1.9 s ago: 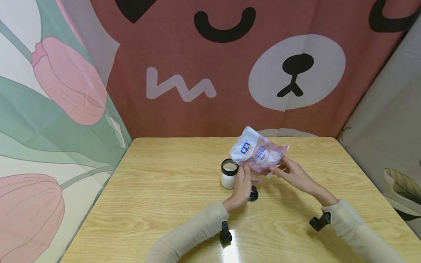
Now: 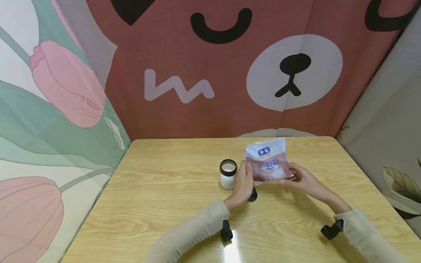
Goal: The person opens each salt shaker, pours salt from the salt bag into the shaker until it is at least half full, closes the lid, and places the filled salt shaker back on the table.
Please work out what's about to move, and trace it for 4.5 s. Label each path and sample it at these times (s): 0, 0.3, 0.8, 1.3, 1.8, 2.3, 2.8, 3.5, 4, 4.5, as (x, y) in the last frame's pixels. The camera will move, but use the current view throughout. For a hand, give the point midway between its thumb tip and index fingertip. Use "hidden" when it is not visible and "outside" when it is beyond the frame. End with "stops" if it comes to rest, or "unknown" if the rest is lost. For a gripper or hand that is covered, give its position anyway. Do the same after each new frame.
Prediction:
pink and white salt bag: (268, 161) (272, 162) (277, 164) (282, 165) (282, 167) (286, 172) (286, 172) (285, 175) (282, 168) (279, 166)
left hand: (253, 165) (256, 162) (264, 160) (268, 159) (269, 164) (272, 169) (273, 175) (268, 183) (269, 180) (267, 174)
right hand: (283, 174) (283, 175) (281, 181) (281, 183) (288, 180) (294, 180) (295, 181) (294, 183) (293, 180) (293, 178)

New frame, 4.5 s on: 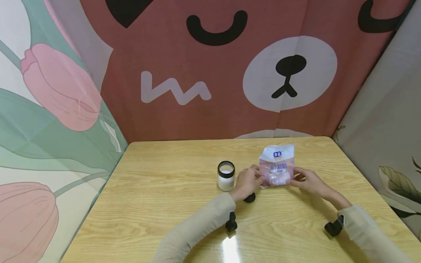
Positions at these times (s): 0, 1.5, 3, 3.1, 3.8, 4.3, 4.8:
pink and white salt bag: (277, 167) (281, 171) (280, 171) (281, 172) (284, 179) (282, 174) (278, 169)

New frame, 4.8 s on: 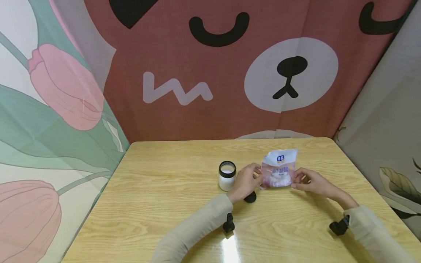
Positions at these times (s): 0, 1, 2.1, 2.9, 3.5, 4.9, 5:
pink and white salt bag: (279, 169) (274, 165) (282, 174) (286, 181) (286, 181) (275, 166) (275, 166)
left hand: (265, 172) (261, 168) (268, 175) (268, 187) (270, 188) (263, 173) (262, 170)

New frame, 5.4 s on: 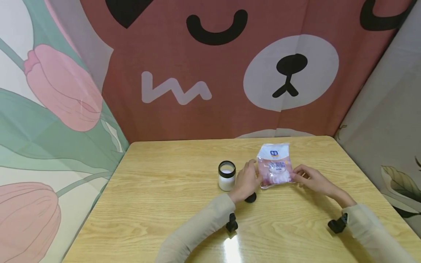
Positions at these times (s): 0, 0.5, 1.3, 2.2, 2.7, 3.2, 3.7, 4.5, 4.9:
left hand: (260, 167) (262, 165) (265, 164) (251, 158) (241, 155) (231, 157) (232, 162) (232, 165) (231, 167)
right hand: (295, 177) (299, 173) (289, 176) (280, 178) (274, 179) (268, 179) (259, 183) (251, 192) (251, 193)

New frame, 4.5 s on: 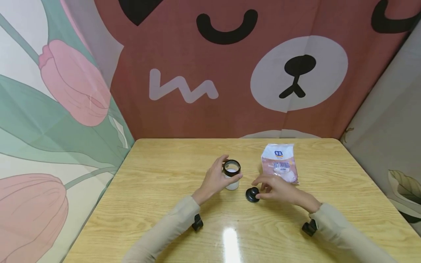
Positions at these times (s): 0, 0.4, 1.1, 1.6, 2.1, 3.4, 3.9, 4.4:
black shaker lid with knob: (253, 194) (252, 194) (252, 192) (252, 190) (253, 183) (251, 172) (250, 169) (248, 166)
right hand: (256, 191) (255, 192) (255, 191) (255, 188) (256, 181) (255, 170) (255, 166) (252, 163)

